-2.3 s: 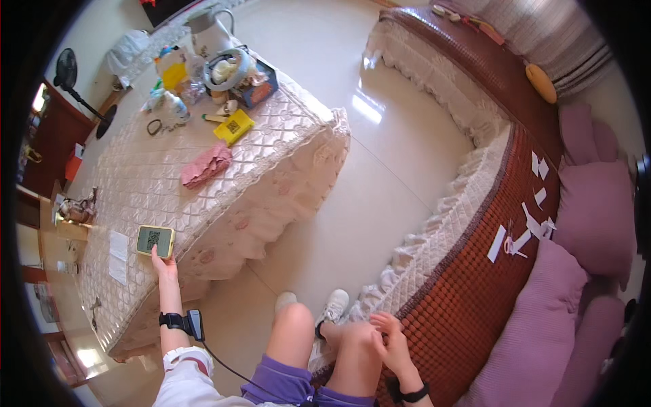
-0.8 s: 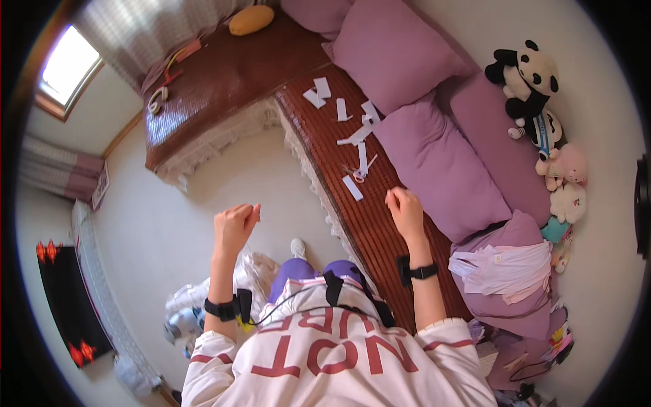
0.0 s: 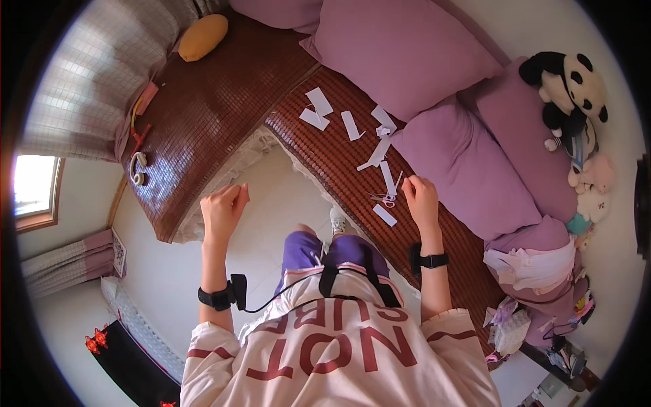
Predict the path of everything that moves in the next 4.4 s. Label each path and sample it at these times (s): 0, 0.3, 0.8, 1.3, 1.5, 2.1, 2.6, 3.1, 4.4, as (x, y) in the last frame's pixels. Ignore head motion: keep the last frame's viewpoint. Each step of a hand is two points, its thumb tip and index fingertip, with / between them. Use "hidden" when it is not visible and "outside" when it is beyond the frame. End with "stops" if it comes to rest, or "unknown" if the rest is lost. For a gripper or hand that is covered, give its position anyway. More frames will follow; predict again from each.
white paper rectangle: (314, 119) (314, 119) (314, 119) (314, 119) (314, 119) (313, 126) (323, 128) (317, 130) (297, 95)
long white paper rectangle: (350, 125) (350, 125) (350, 125) (350, 125) (350, 125) (350, 125) (348, 127) (347, 123) (300, 102)
left hand: (245, 186)/(239, 201) (251, 110)/(243, 121) (292, 102)/(286, 105) (310, 113)/(304, 114) (307, 121)/(308, 111) (305, 131)/(306, 124) (308, 132)/(311, 128) (307, 139)/(306, 126) (296, 111)/(289, 107)
right hand: (406, 182)/(412, 189) (390, 149)/(394, 156) (364, 162)/(362, 168) (365, 151)/(367, 154) (355, 138)/(361, 134) (351, 146)/(362, 139) (349, 151)/(356, 148) (346, 140)/(354, 137) (323, 115)/(324, 114)

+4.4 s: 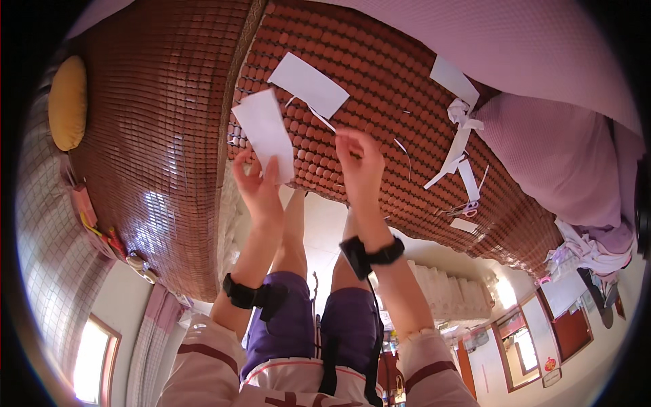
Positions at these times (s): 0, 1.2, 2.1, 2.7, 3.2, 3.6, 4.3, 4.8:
long white paper rectangle: (270, 134) (317, 125) hidden hidden hidden hidden hidden hidden
wide white paper rectangle: (308, 85) (343, 131) (382, 147) (385, 150) hidden hidden hidden hidden
broad white paper strip: (458, 148) (458, 148) (458, 148) (476, 159) (404, 165) (403, 170) (408, 171) (397, 171)
medium white paper strip: (468, 180) (468, 180) (468, 180) (468, 180) (468, 180) (468, 180) (457, 176) (452, 178)
left hand: (273, 159)/(252, 150) (318, 147)/(314, 135) (370, 163)/(357, 143) (380, 169)/(374, 162) (397, 181)/(388, 172) (400, 186)/(394, 177) (407, 185)/(401, 179) (396, 184)/(394, 177)
right hand: (339, 141)/(340, 133) (347, 171)/(341, 172) (435, 157)/(439, 149) (468, 182)/(472, 168) (413, 193)/(422, 185) (441, 190)/(440, 185) (463, 188)/(470, 183) (457, 190)/(467, 189)

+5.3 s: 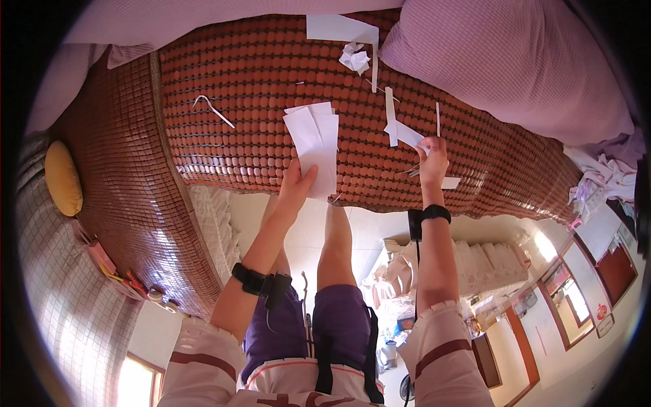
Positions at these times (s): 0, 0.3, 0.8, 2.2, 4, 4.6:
broad white paper strip: (312, 150) (308, 150) (297, 147) hidden hidden hidden
medium white paper strip: (408, 135) (412, 131) (441, 122) (303, 145) hidden hidden
narrow white paper strip: (391, 116) (391, 116) (391, 116) (394, 116) (299, 142) hidden
left hand: (314, 166)/(314, 161) (310, 167)/(308, 168) (302, 165)/(304, 159) (301, 168)/(298, 158) (302, 165)/(299, 157) (311, 157)/(308, 151)
right hand: (419, 148)/(424, 140) (420, 145)/(427, 131) (439, 131)/(441, 132) (393, 138)/(404, 138) (439, 145)/(444, 147) (434, 131)/(436, 133)

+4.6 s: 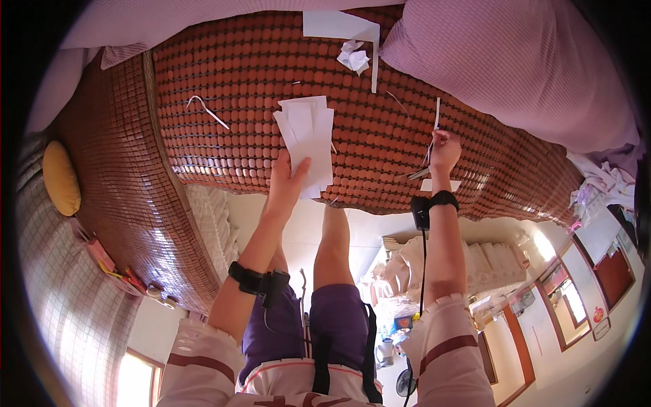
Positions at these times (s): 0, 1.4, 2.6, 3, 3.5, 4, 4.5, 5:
thin straight paper strip: (437, 115) (311, 144) hidden hidden hidden hidden hidden hidden
small white paper rectangle: (439, 185) (439, 185) (326, 153) (310, 155) hidden hidden hidden hidden
L-shaped white paper: (342, 25) (342, 25) (342, 25) (342, 25) (342, 25) (338, 27) (317, 39) (274, 152)
left hand: (308, 160)/(305, 153) (309, 165)/(307, 156) (311, 167)/(312, 155) (299, 166)/(290, 150) (264, 158)/(246, 139) (266, 147)/(248, 131) (289, 145)/(283, 124) (267, 148)/(291, 150)
right hand: (436, 132)/(438, 134) (329, 161)/(344, 159) (334, 175)/(335, 171) (321, 170)/(323, 170) (386, 82)/(398, 79) (382, 76)/(389, 78) (353, 143)/(365, 133) (337, 170)/(330, 166)

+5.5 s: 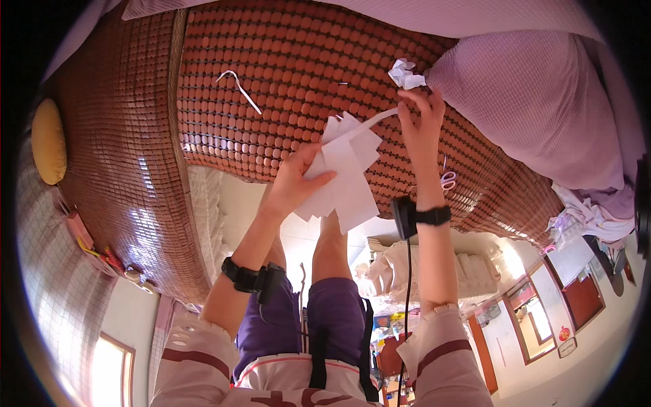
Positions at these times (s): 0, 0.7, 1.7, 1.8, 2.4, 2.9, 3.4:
L-shaped white paper: (351, 193) (343, 185) (305, 158) (301, 157) (296, 153) (312, 158) hidden
crumpled white paper: (407, 74) (314, 144) (260, 131) (255, 132) (247, 142) (263, 143) (287, 146)
fine paper sliver: (427, 119) (427, 119) (432, 112) (434, 110) (436, 115) (442, 116) (300, 138)
left hand: (332, 173)/(331, 157) (311, 155)/(313, 141) (269, 143)/(267, 134) (264, 143)/(263, 134) (258, 152)/(249, 128) (273, 155)/(267, 130) (299, 158)/(292, 132)
right hand: (405, 103)/(408, 93) (342, 162)/(331, 147) (430, 120)/(433, 121) (433, 120)/(434, 120) (432, 121)/(434, 121) (437, 125)/(448, 134) (310, 152)/(332, 149)

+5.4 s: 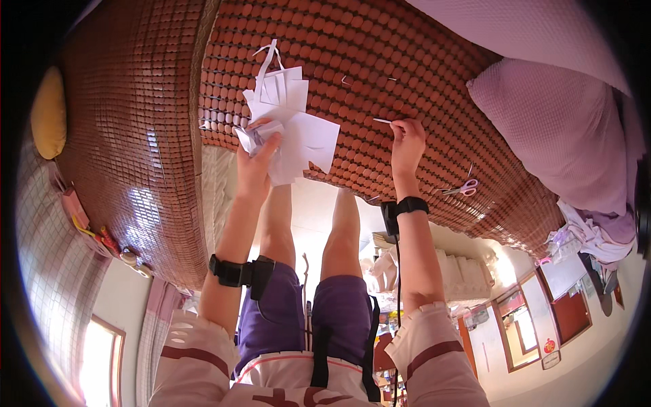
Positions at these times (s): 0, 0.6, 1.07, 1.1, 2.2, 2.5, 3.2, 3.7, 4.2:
L-shaped white paper: (315, 141) (315, 138) (313, 129) (314, 129) (291, 127) (289, 129) (264, 132) stops
crumpled white paper: (258, 136) (257, 134) (253, 125) (253, 125) (235, 131) (233, 132) (216, 140) stops
curved paper sliver: (384, 121) (391, 79) (387, 84) (387, 82) (353, 81) (348, 78) (294, 77) hidden hidden
hook-shaped thin paper strip: (278, 56) (278, 56) (278, 56) (278, 56) (278, 56) (278, 56) (278, 56) (263, 82) (314, 54)
left hand: (278, 135)/(269, 122) (274, 131)/(266, 118) (270, 122)/(263, 111) (271, 122)/(263, 110) (249, 126)/(244, 116) (247, 128)/(242, 117) (227, 133)/(224, 123) stops
right hand: (395, 123)/(398, 123) (405, 82)/(406, 76) (400, 85)/(399, 79) (399, 84)/(400, 79) (351, 83)/(355, 83) (352, 80)/(355, 80) (299, 82)/(301, 78) (290, 87)/(290, 85) (330, 76)/(341, 69)

